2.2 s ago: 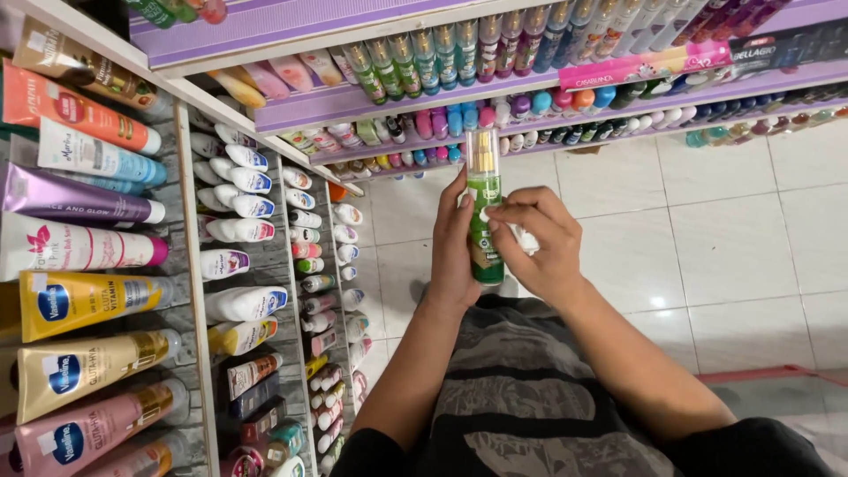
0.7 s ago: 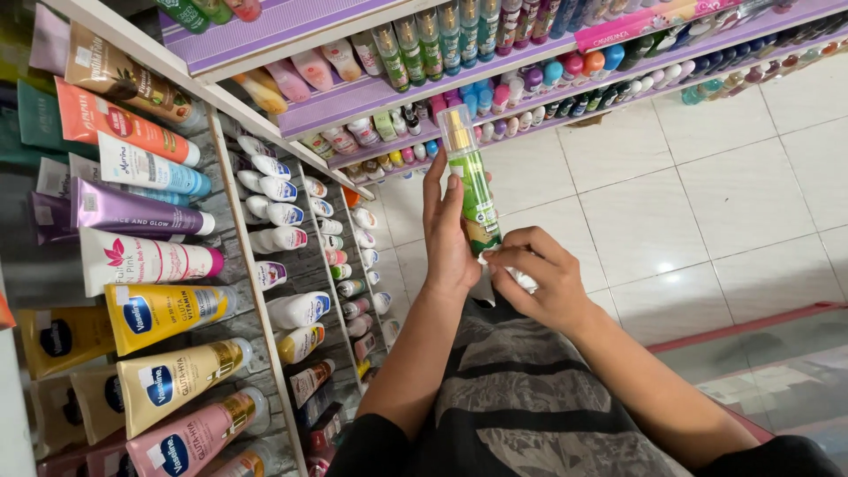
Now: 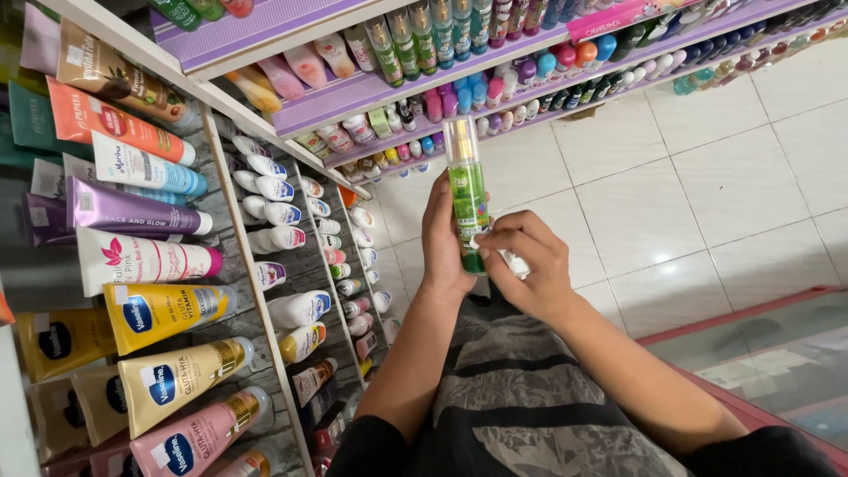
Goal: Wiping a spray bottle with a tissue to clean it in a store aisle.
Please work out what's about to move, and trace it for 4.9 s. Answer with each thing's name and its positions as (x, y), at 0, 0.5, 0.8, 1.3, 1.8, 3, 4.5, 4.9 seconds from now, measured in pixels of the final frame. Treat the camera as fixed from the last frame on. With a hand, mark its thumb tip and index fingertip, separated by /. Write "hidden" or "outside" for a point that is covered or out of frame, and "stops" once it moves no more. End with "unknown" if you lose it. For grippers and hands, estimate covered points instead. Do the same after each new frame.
green spray bottle with clear cap: (468, 196) (501, 210) (473, 191) (507, 212) (479, 208) (478, 200) (490, 198) (449, 196)
crumpled white tissue: (513, 262) (536, 230) (520, 283) (547, 226) (522, 272) (516, 249) (525, 237) (503, 280)
left hand: (444, 185)/(456, 163) (474, 190)/(487, 175) (455, 177)/(461, 167) (481, 196)/(501, 181) (452, 191)/(465, 169) (457, 204)/(467, 178) (464, 191)/(481, 171) (427, 193)/(442, 173)
right hand: (481, 244)/(478, 243) (512, 209)/(507, 207) (491, 266)/(488, 267) (521, 207)/(516, 206) (488, 256)/(486, 253) (484, 230)/(481, 228) (499, 217)/(495, 218) (475, 262)/(471, 267)

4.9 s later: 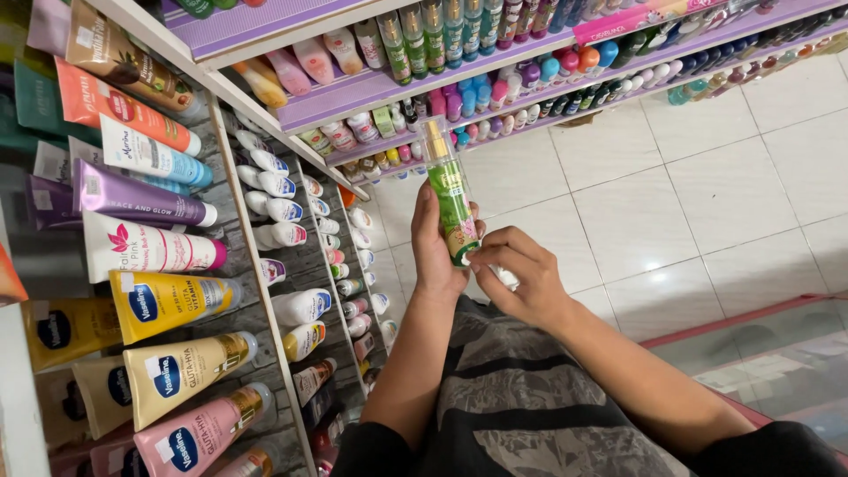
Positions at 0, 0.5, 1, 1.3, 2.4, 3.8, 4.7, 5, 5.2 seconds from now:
green spray bottle with clear cap: (449, 192) (447, 194) (475, 185) (505, 187) (497, 182) (468, 202) (505, 213) (509, 210) (490, 199)
crumpled white tissue: (504, 276) (503, 284) (526, 281) (559, 260) (552, 210) (512, 279) (544, 248) (553, 226) (534, 260)
left hand: (427, 190)/(441, 170) (423, 191)/(441, 174) (453, 180)/(470, 162) (482, 178)/(502, 167) (472, 173)/(483, 151) (438, 192)/(448, 175) (485, 204)/(499, 195) (486, 201)/(504, 191) (468, 190)/(484, 178)
right hand: (476, 257)/(472, 262) (477, 267)/(472, 270) (501, 261)/(498, 263) (530, 238)/(529, 240) (520, 194)/(516, 191) (483, 265)/(482, 265) (521, 230)/(511, 227) (522, 210)/(519, 207) (502, 246)/(500, 245)

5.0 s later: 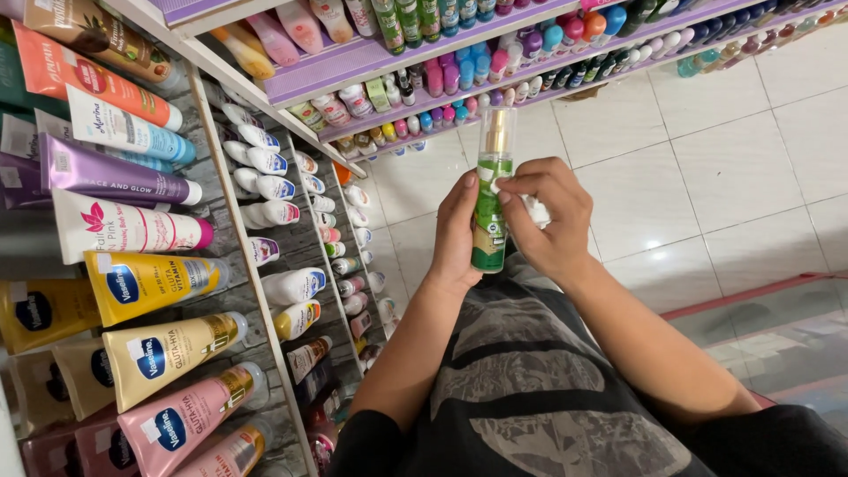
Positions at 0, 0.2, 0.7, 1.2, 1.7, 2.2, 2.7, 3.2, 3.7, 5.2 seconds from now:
green spray bottle with clear cap: (492, 191) (472, 179) (487, 185) (450, 178) (439, 174) (429, 122) (487, 94) (473, 106) (407, 131) (394, 198)
crumpled white tissue: (534, 209) (514, 245) (530, 218) (501, 267) (498, 245) (504, 198) (533, 29) (509, 18) (445, 162) (449, 257)
left hand: (467, 181)/(488, 170) (449, 169)/(467, 156) (470, 179)/(471, 161) (448, 171)/(438, 152) (415, 162)/(449, 165) (398, 105)/(435, 108) (468, 82)/(485, 63) (452, 92)/(471, 73) (377, 127)/(397, 110) (364, 193)/(371, 166)
right hand: (503, 191)/(499, 188) (481, 229)/(479, 228) (499, 200)/(495, 197) (474, 253)/(469, 257) (468, 228)/(470, 230) (474, 184)/(472, 188) (509, 5)/outside (471, 19)/(471, 9) (416, 160)/(410, 155) (414, 247)/(411, 246)

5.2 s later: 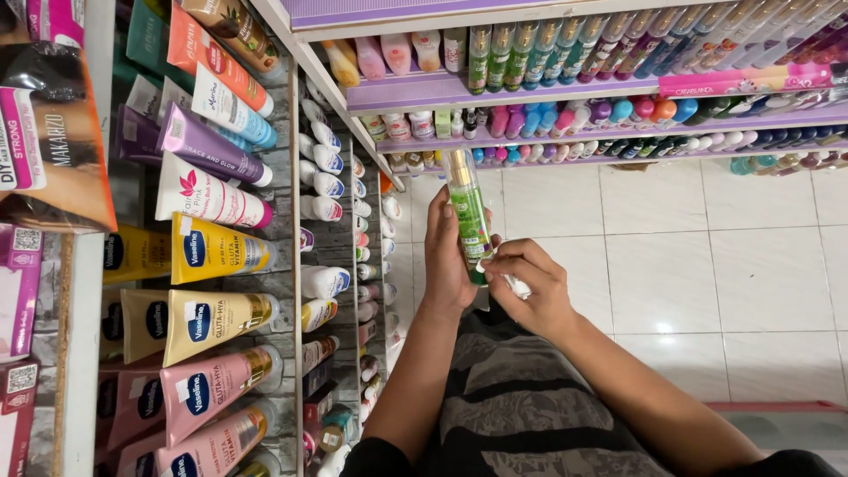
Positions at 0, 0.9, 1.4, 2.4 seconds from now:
green spray bottle with clear cap: (469, 216) (460, 204) (469, 216) (454, 172)
crumpled white tissue: (514, 284) (510, 289) (517, 264) (514, 219)
left hand: (445, 205)/(452, 182) (444, 207)/(431, 184) (444, 204)/(460, 187) (443, 170)/(451, 151)
right hand: (481, 267)/(480, 265) (489, 271)/(487, 273) (489, 250)/(485, 250) (494, 221)/(486, 211)

